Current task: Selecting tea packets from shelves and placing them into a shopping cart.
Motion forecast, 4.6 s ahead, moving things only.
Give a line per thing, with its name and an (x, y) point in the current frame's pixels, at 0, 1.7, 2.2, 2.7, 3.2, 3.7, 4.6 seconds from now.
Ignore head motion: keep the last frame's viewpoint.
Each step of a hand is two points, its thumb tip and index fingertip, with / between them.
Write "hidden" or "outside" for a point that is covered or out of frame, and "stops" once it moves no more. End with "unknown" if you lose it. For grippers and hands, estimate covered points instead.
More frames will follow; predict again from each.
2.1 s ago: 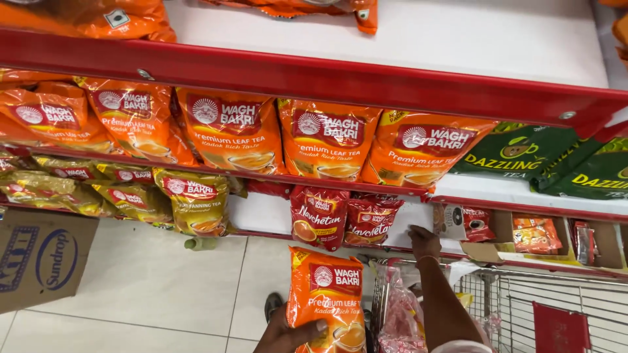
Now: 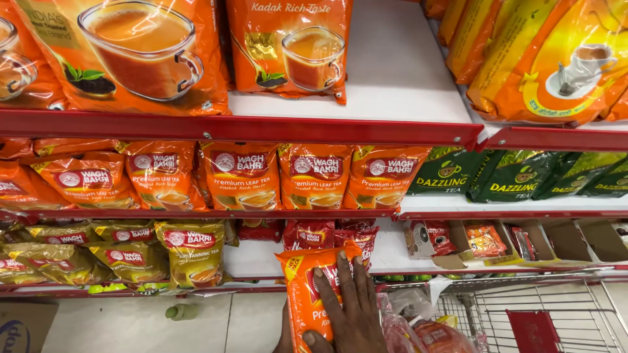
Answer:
orange Wagh Bakri tea packet: (322, 304) (295, 348) (305, 261) (297, 21) (289, 15) (292, 36) (280, 24)
right hand: (304, 329)/(320, 272) outside/(335, 307) (332, 264)/(370, 207) (322, 16)/outside (291, 8)/outside outside (279, 57)/outside

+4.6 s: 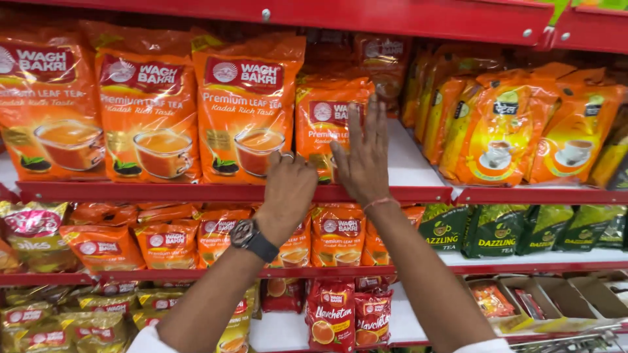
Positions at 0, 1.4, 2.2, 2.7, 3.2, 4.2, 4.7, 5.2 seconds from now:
left hand: (313, 174)/(313, 167) outside outside outside outside outside outside outside
right hand: (332, 142)/(348, 105) outside outside outside outside outside outside outside

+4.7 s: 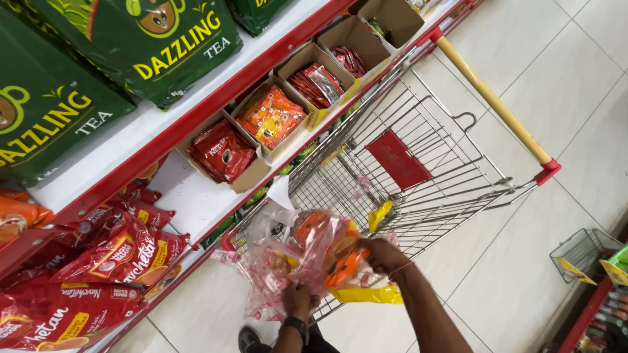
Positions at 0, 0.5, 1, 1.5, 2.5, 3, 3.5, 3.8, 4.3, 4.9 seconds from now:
orange Wagh Bakri tea packet: (343, 260) (333, 294) outside outside outside outside outside outside outside outside
left hand: (306, 279)/(307, 279) (301, 280)/(327, 280) outside/(278, 328) outside outside outside outside outside outside outside
right hand: (361, 239)/(357, 248) (355, 312)/(347, 313) (309, 339)/(313, 316) outside (209, 211)/(214, 207) (207, 207)/(209, 199) (168, 305)/(156, 301) outside outside outside

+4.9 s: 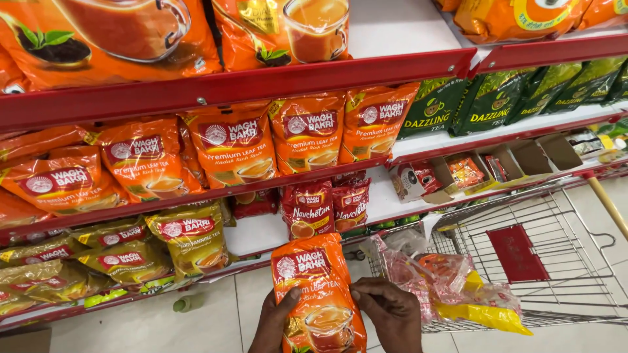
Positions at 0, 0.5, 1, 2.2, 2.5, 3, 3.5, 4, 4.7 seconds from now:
orange Wagh Bakri tea packet: (317, 296) (325, 299) (327, 300) (323, 279) (320, 280) (321, 281) (334, 286) (340, 286) (335, 279)
left hand: (298, 289)/(304, 280) (306, 294)/(312, 286) (308, 296)/(314, 286) (328, 307)/(313, 267) (321, 308)/(310, 273) (322, 311)/(309, 274) (329, 317)/(320, 272) (341, 307)/(326, 270) (336, 289)/(314, 269)
right hand: (359, 295)/(358, 288) (366, 280)/(366, 272) (364, 282)/(363, 273) (321, 295)/(318, 287) (317, 299)/(311, 292) (325, 296)/(320, 287) (337, 298)/(333, 290) (389, 252)/(386, 249) (380, 206)/(383, 206)

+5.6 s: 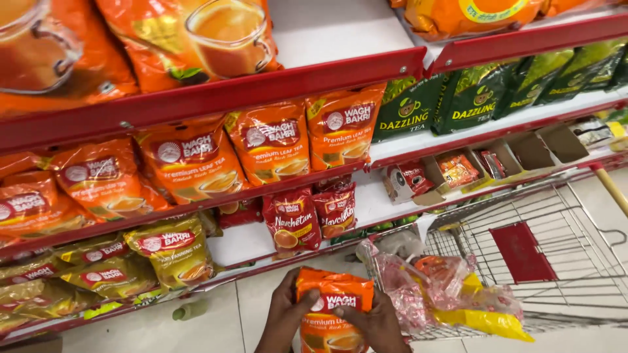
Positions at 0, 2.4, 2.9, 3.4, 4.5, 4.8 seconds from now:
orange Wagh Bakri tea packet: (334, 312) (307, 304) (270, 306) (268, 308) (318, 252) (404, 70)
left hand: (318, 293)/(314, 271) (261, 283)/(290, 255) (241, 300)/(273, 267) (222, 287)/(270, 262) (263, 283)/(288, 224) (325, 164)/(294, 68)

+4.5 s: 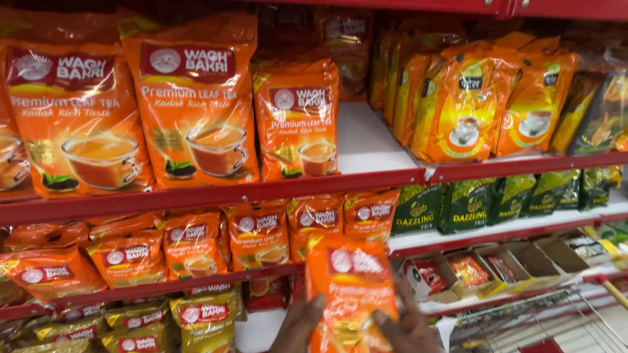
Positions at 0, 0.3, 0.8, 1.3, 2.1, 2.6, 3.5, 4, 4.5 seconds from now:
orange Wagh Bakri tea packet: (351, 296) (409, 166) (351, 65) (337, 77) (343, 81) (373, 102) hidden hidden hidden
left hand: (321, 297)/(332, 265) (368, 211)/(350, 163) (362, 142)/(359, 120) (353, 123)/(338, 109) (356, 151)/(347, 147) (402, 183)/(389, 165) outside outside outside
right hand: (378, 313)/(392, 276) (426, 174)/(453, 136) (360, 74)/(384, 49) (348, 84)/(354, 69) (342, 92)/(351, 56) (434, 284)/(429, 276) outside outside outside

